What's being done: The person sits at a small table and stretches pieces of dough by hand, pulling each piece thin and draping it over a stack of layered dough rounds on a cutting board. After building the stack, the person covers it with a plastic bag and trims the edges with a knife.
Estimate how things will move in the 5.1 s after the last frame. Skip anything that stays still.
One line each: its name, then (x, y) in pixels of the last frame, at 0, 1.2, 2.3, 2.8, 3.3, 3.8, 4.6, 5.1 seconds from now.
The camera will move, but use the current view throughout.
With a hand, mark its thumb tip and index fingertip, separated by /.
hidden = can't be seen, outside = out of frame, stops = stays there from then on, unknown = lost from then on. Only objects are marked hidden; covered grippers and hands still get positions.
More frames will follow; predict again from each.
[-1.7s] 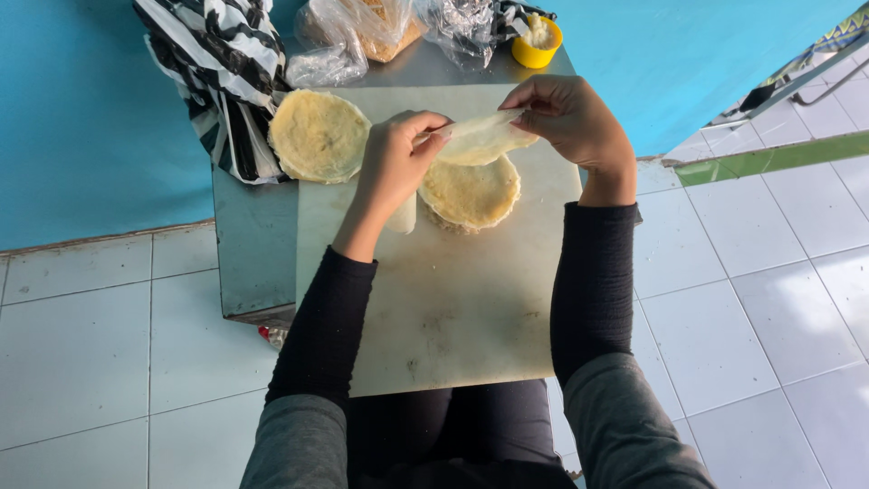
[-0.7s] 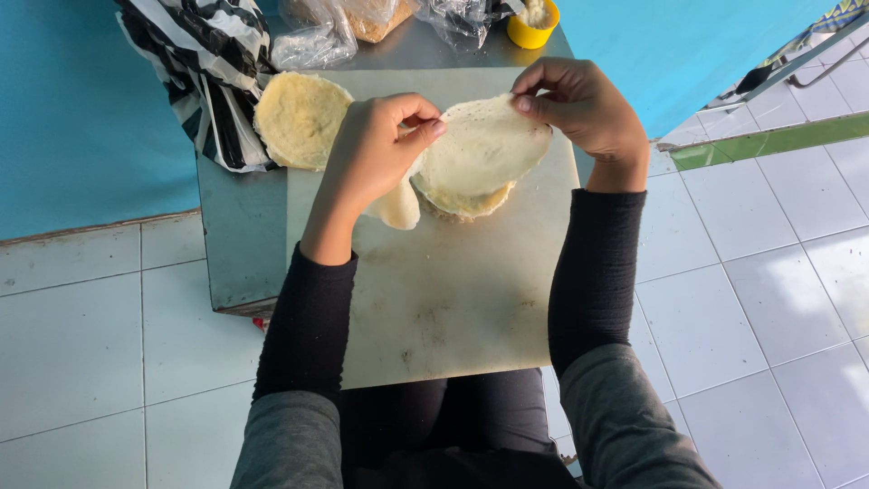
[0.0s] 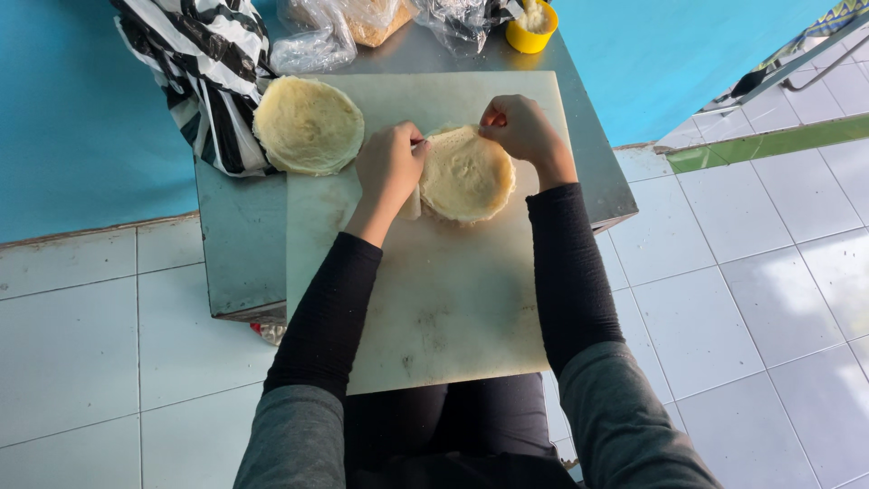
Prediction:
thin stack of dough rounds: (308, 126) (308, 126) (308, 126) (308, 126) (314, 123) (391, 103) (421, 116) (409, 102)
thin round dough sheet: (411, 204) (467, 145) (463, 169) (463, 173) (456, 186) stops
left hand: (427, 142)/(417, 143) (443, 147)/(444, 133) (433, 193)/(434, 180) (435, 201)/(436, 183) (287, 135)/(237, 125) (378, 79)/(376, 76) (396, 97)/(407, 87) (364, 85)/(375, 75)
right hand: (482, 132)/(489, 127) (499, 146)/(498, 138) (502, 182)/(493, 182) (505, 183)/(494, 183) (496, 136)/(486, 124) (415, 108)/(425, 88) (460, 70)/(423, 79) (487, 55)/(472, 56)

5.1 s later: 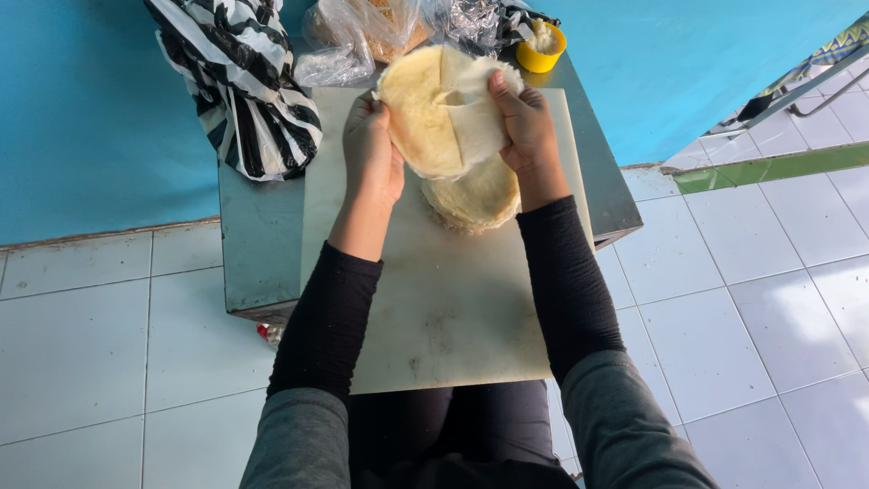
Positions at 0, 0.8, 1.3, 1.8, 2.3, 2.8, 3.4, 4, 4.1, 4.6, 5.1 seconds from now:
thin stack of dough rounds: (422, 114) (431, 120) (443, 123) (442, 125) (442, 121) (440, 126) (428, 123) (357, 151) (361, 156) (349, 168) (349, 168)
thin round dough sheet: (478, 109) hidden hidden hidden hidden hidden (460, 113) (497, 124) (490, 133) (494, 108) (474, 174)
left hand: (379, 99)/(391, 89) (434, 123)/(408, 92) (431, 104)/(445, 98) (433, 101)/(437, 83) (427, 96)/(446, 101) (423, 96)/(442, 97) (442, 108)/(428, 76) (350, 104)/(342, 85) (347, 121)/(317, 92) (457, 126)/(450, 118) (440, 186)/(445, 186)
right hand: (498, 72)/(484, 73) (437, 125)/(448, 96) (445, 99)/(459, 85) (441, 97)/(445, 87) (449, 90)/(456, 84) (470, 94)/(470, 81) (439, 108)/(448, 86) (504, 87)/(498, 75) (497, 102)/(492, 89) (519, 103)/(518, 92) (502, 204)/(497, 203)

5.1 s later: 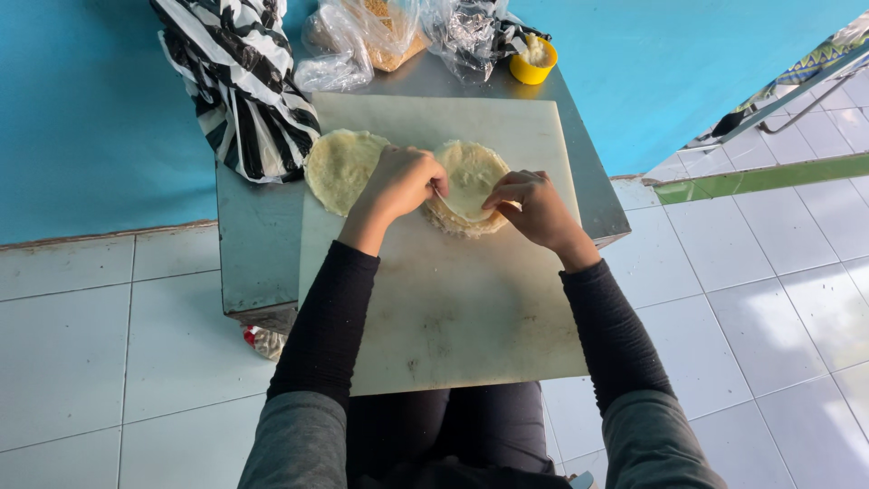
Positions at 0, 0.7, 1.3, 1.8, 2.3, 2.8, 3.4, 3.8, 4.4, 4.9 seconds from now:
thin stack of dough rounds: (348, 171) (360, 172) (356, 168) (355, 172) (366, 167) (357, 163) (378, 173) (368, 180) (376, 177) (365, 186)
thin round dough sheet: hidden hidden hidden hidden hidden hidden hidden hidden (412, 169) (389, 170)
left hand: (434, 192)/(438, 192) (333, 156)/(301, 137) (320, 79)/(307, 70) (305, 168)/(282, 159) (384, 179)/(364, 163) (351, 178)/(352, 172) (346, 182)/(355, 168) (337, 173)/(352, 159) (362, 183)/(362, 147) (353, 173)/(346, 164)
right hand: (495, 211)/(490, 210) (515, 188)/(499, 185) (385, 186)/(383, 184) (379, 203)/(377, 199) (390, 173)/(381, 176) (406, 150)/(394, 152) (402, 143)/(403, 143) (395, 158)/(390, 145) (401, 144)/(400, 141) (392, 159)/(386, 148)

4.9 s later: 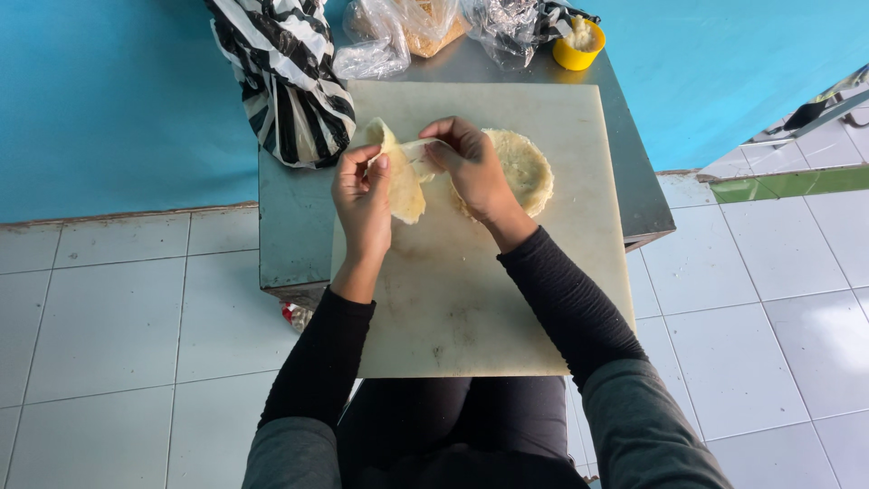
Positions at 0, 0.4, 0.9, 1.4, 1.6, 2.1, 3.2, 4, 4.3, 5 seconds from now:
thin stack of dough rounds: (398, 173) (418, 179) (414, 173) (397, 168) (409, 156) (412, 182) (386, 155) (384, 169) (357, 180) (357, 180)
thin round dough sheet: (422, 156) (419, 153) (416, 150) (413, 146) (426, 150) (413, 161) (432, 146) (465, 157) (497, 174) (502, 165)
left hand: (387, 159)/(381, 150) (401, 166)/(401, 146) (404, 179)/(389, 140) (381, 164)/(393, 147) (403, 171)/(403, 144) (395, 163)/(404, 142) (362, 162)/(378, 139) (368, 149)/(353, 121) (456, 168)/(440, 125) (464, 185)/(470, 186)
right hand: (426, 146)/(420, 134) (415, 158)/(416, 139) (432, 138)/(435, 135) (432, 138)/(424, 132) (414, 161)/(417, 137) (422, 157)/(412, 152) (422, 140)/(429, 132) (479, 127)/(467, 115) (520, 137)/(504, 131) (524, 199)/(520, 196)

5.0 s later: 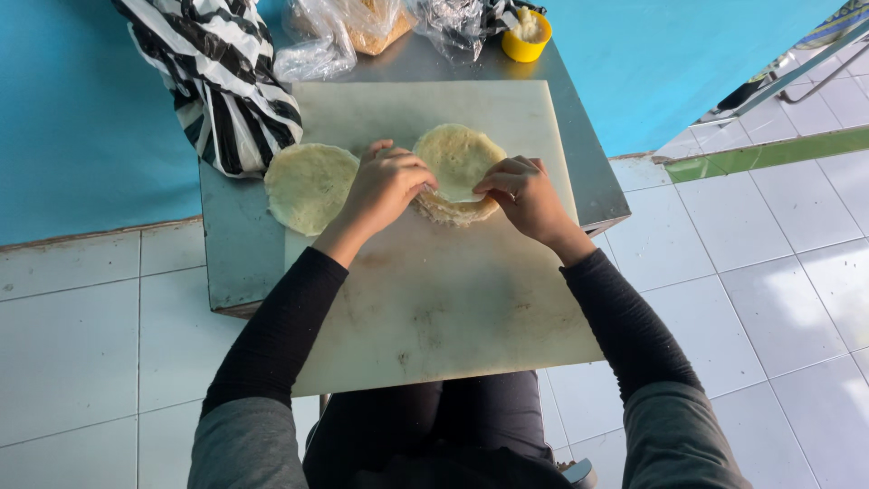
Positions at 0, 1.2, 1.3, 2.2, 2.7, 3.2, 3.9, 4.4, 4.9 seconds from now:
thin stack of dough rounds: (312, 189) (323, 181) (325, 175) (367, 185) (375, 167) (406, 52) (448, 87) (428, 78) (421, 60)
left hand: (425, 185)/(431, 185) (290, 211)/(285, 176) (311, 210)/(294, 170) (336, 159)/(358, 157) (357, 179)/(366, 149) (387, 59)/(402, 29) (424, 75)/(443, 66) (412, 59)/(439, 49) (400, 46)/(437, 33)
right hand: (486, 195)/(482, 192) (354, 197)/(346, 189) (357, 170)/(352, 165) (393, 180)/(380, 172) (397, 155)/(383, 152) (434, 62)/(442, 57) (450, 72)/(458, 46) (458, 56)/(460, 42) (465, 50)/(464, 55)

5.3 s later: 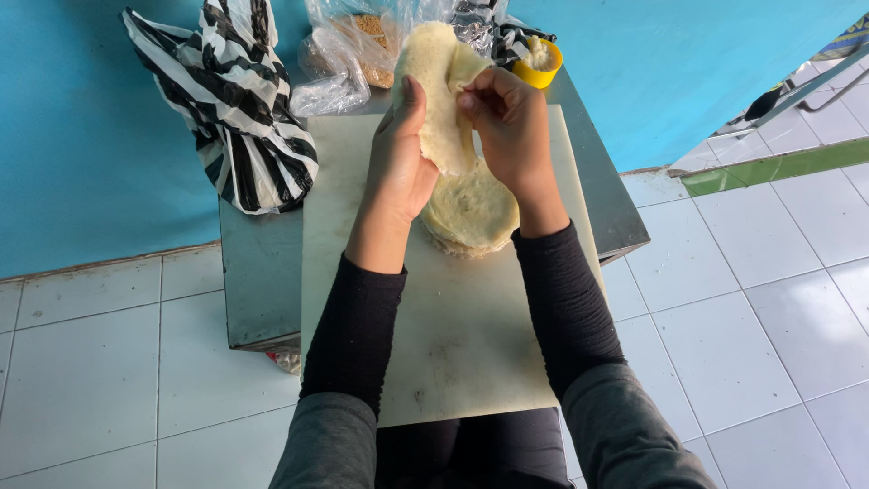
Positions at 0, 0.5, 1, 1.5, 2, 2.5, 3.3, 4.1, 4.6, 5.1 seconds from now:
thin stack of dough rounds: (434, 98) (434, 96) (435, 121) (453, 91) (433, 88) (416, 74) (349, 165) stops
thin round dough sheet: (468, 82) (471, 79) (455, 93) (487, 65) (488, 69) (479, 76) (472, 112) (416, 138) (443, 123) (416, 126)
left hand: (408, 82)/(438, 64) (403, 78)/(438, 61) (424, 102)/(448, 86) (446, 91)/(465, 77) (417, 84)/(436, 78) (394, 78)/(423, 68) (455, 126)/(456, 95) (401, 106)/(413, 82) (372, 79)/(434, 105) (374, 77)/(392, 88)
right hand: (461, 98)/(471, 99) (478, 85)/(473, 85) (463, 105)/(468, 92) (488, 72)/(488, 61) (496, 84)/(494, 53) (493, 77)/(492, 58) (495, 91)/(485, 90) (429, 149)/(428, 100) (458, 115)/(460, 96) (451, 138)/(452, 131)

